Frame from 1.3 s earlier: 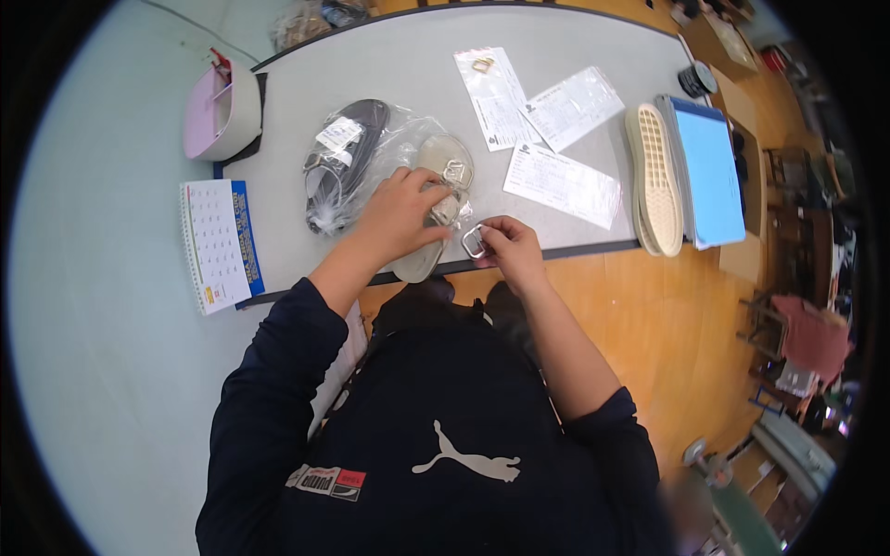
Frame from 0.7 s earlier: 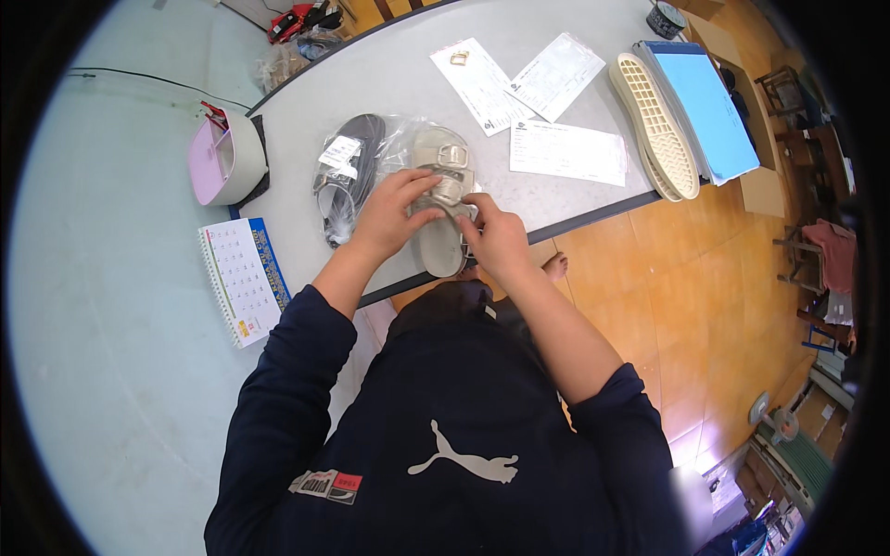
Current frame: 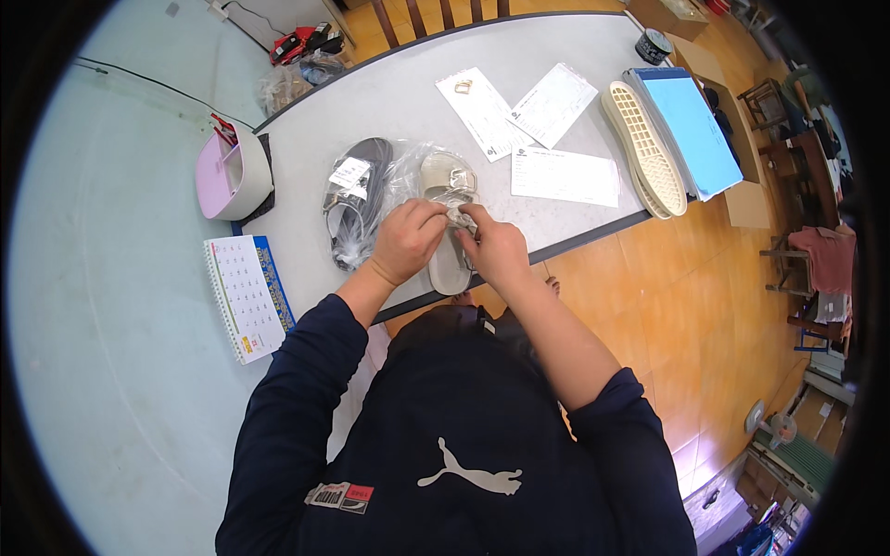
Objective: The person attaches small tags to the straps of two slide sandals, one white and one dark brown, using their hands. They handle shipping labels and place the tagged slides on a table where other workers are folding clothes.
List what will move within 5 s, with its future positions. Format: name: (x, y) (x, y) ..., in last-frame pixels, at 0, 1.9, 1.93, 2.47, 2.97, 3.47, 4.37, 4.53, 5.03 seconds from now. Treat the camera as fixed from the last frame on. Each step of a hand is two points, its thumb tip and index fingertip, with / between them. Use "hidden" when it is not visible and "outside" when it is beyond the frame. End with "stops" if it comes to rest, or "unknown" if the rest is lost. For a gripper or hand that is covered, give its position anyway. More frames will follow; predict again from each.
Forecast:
off-white slide sandal: (448, 222) (458, 251) (459, 251) (464, 245) (470, 247) (461, 247) (461, 247) (453, 247) (455, 236)
silver metal buckle: hidden (498, 275) (498, 275) (502, 262) (512, 255) (523, 262) (481, 294) (477, 281) (492, 278)
left hand: (443, 229)/(443, 220) (451, 241)/(465, 229) (452, 241)/(465, 228) (461, 236)/(472, 220) (479, 241)/(486, 232) (493, 236)/(486, 232) (478, 237)/(473, 230) (469, 230)/(466, 224) (452, 210)/(445, 191)
right hand: (460, 234)/(466, 211) (478, 247)/(483, 243) (479, 246)/(484, 242) (489, 231)/(495, 225) (519, 240)/(514, 240) (536, 257)/(530, 247) (483, 272)/(480, 270) (460, 281)/(471, 267) (491, 257)/(497, 252)

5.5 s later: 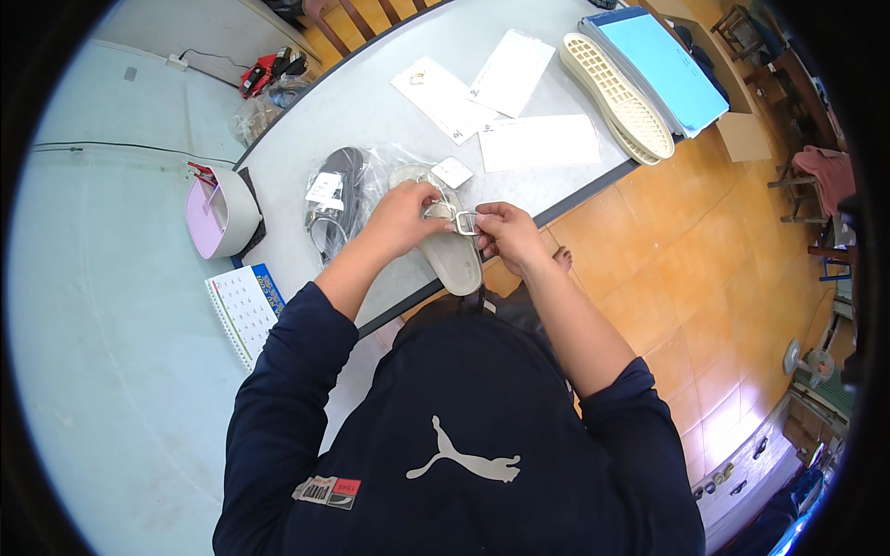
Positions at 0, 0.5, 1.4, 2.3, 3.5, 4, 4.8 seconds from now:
off-white slide sandal: (442, 231) (437, 231) (433, 234) (763, 203) (823, 142) hidden hidden
silver metal buckle: (466, 222) (457, 232) (454, 243) (745, 213) (815, 144) (813, 115) hidden
left hand: (443, 223)/(432, 199) (432, 243)/(427, 211) (439, 261)/(434, 224) (737, 229)/(737, 183) (807, 150)/(800, 148) (810, 121)/(806, 116) (805, 89)/(801, 88)
right hand: (477, 218)/(475, 216) (466, 223)/(467, 226) (463, 233)/(464, 231) (747, 250)/(745, 221) (817, 163)/(815, 163) (818, 128)/(817, 126) unknown

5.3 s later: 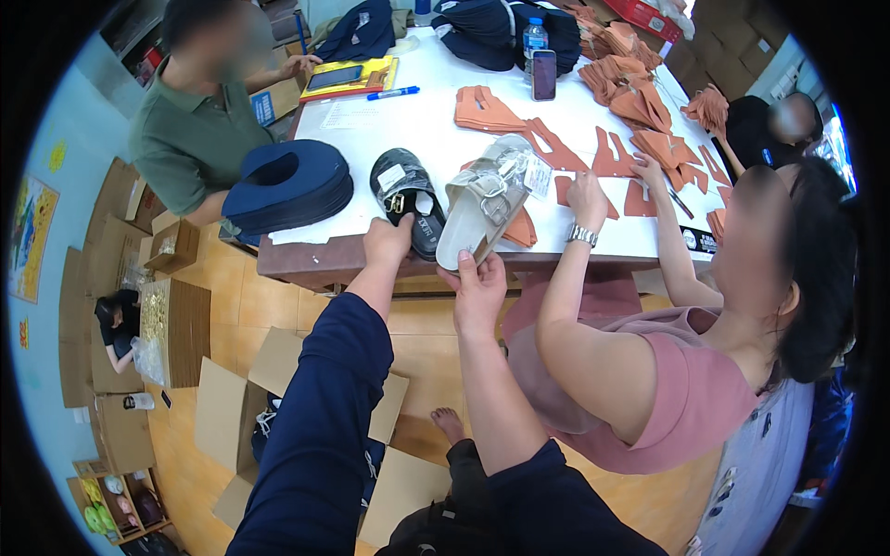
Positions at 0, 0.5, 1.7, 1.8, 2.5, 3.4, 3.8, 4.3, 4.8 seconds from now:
off-white slide sandal: (487, 199) (442, 180) (379, 221) (379, 221) hidden hidden hidden hidden hidden
black slide sandal: (409, 199) (367, 250) (303, 533) (307, 549) outside outside outside outside outside
left hand: (409, 220)/(394, 233) (351, 274)/(343, 281) (330, 539)/(331, 541) outside outside outside outside outside outside
right hand: (465, 251)/(470, 245) (434, 222)/(433, 222) (355, 365)/(358, 357) (350, 424)/(350, 418) outside outside outside outside outside

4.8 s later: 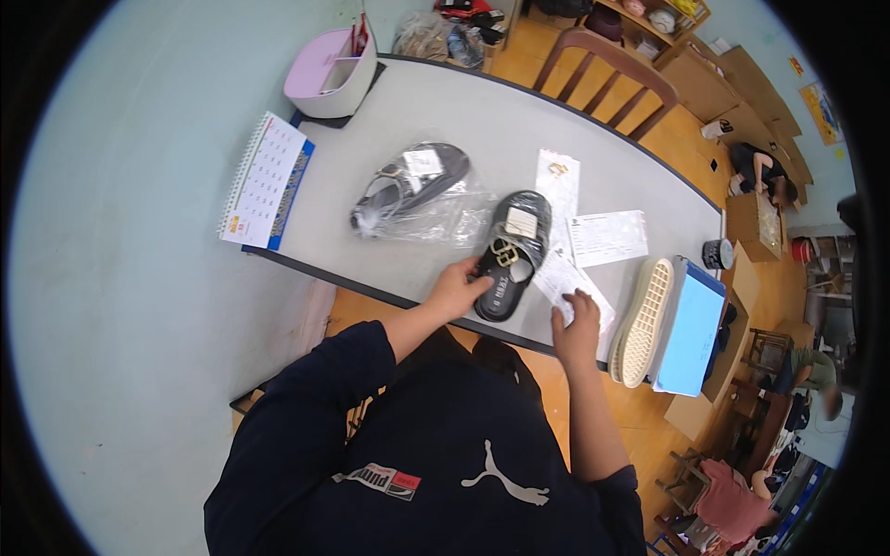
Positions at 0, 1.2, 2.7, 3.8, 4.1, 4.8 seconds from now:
dark brown slide sandal: (410, 185) (420, 183) (598, 193) (533, 155) (547, 168) (541, 176)
clear plastic bag: (431, 208) (447, 207) (602, 219) (541, 188) (556, 196) (552, 198)
clear packet with paper label: (558, 192) (535, 190) (677, 370) (603, 298) (608, 298) (626, 311)
gold metal buckle: (556, 170) (537, 183) (700, 356) (620, 275) (626, 280) hidden
left hand: (490, 281)/(487, 260) (408, 228)/(378, 176) (577, 250)/(551, 195) (506, 190)/(495, 140) (533, 189)/(536, 145) (644, 303)/(637, 304)
right hand: (558, 311)/(569, 297) (530, 206)/(570, 202) (697, 366)/(697, 357) (629, 296)/(655, 278) (634, 301)/(657, 287) (638, 314)/(642, 304)

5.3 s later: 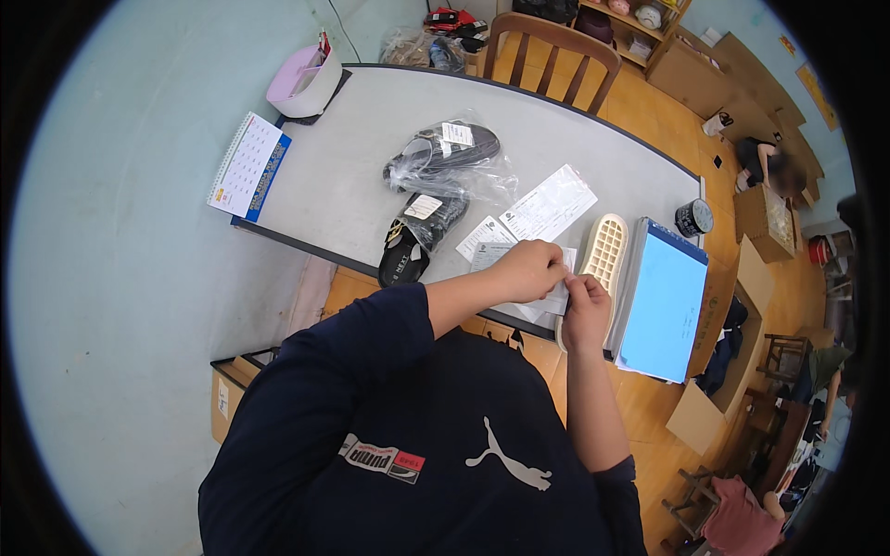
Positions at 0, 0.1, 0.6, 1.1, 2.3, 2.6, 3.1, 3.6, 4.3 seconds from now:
clear packet with paper label: (517, 278) (525, 276) (507, 259) (477, 263) (475, 270) (494, 271) (401, 183) (314, 165) (314, 165)
gold metal buckle: hidden hidden (514, 244) (499, 258) (522, 273) hidden hidden hidden hidden
left hand: (561, 268)/(551, 277) (560, 266)/(551, 276) (518, 237)/(511, 227) (489, 234)/(481, 232) (479, 234)/(468, 232) (476, 231)/(468, 232) (368, 168)/(366, 173) (369, 174)/(370, 165) (391, 179)/(393, 181)
right hand: (571, 274)/(567, 284) (573, 273)/(569, 285) (564, 272)/(568, 263) (532, 271)/(529, 264) (537, 263)/(524, 260) (568, 272)/(559, 283) (535, 238)/(530, 244) (413, 189)/(419, 182) (399, 193)/(405, 188)

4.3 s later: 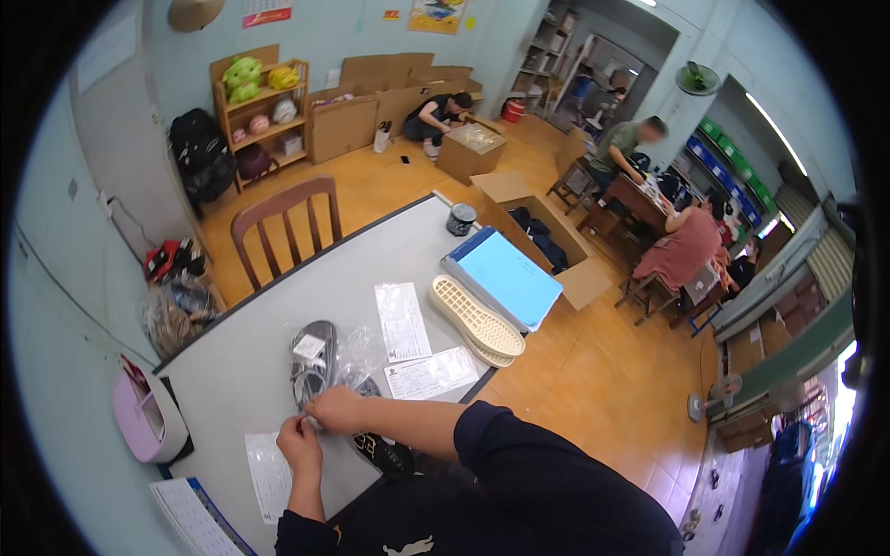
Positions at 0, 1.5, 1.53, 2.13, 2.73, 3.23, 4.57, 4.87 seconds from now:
dark brown slide sandal: (313, 364) (318, 361) (318, 362) (321, 354) (320, 372) (336, 354) (487, 346) (497, 344)
clear plastic bag: (338, 367) (343, 364) (344, 365) (342, 366) (340, 371) (356, 342) (282, 363) (321, 338)
left hand: (301, 421)/(303, 421) (327, 432)/(325, 429) (332, 433)/(328, 428) (302, 410)/(299, 403) (300, 337)/(299, 334) (409, 352)/(412, 343) (202, 360)/(197, 346) (442, 362)/(441, 345)
right hand: (323, 422)/(320, 415) (333, 406)/(336, 391) (338, 418)/(342, 403) (325, 396)/(328, 396) (355, 351)/(352, 346) (332, 363)/(339, 380) (508, 355)/(506, 363) (508, 364)/(503, 372)

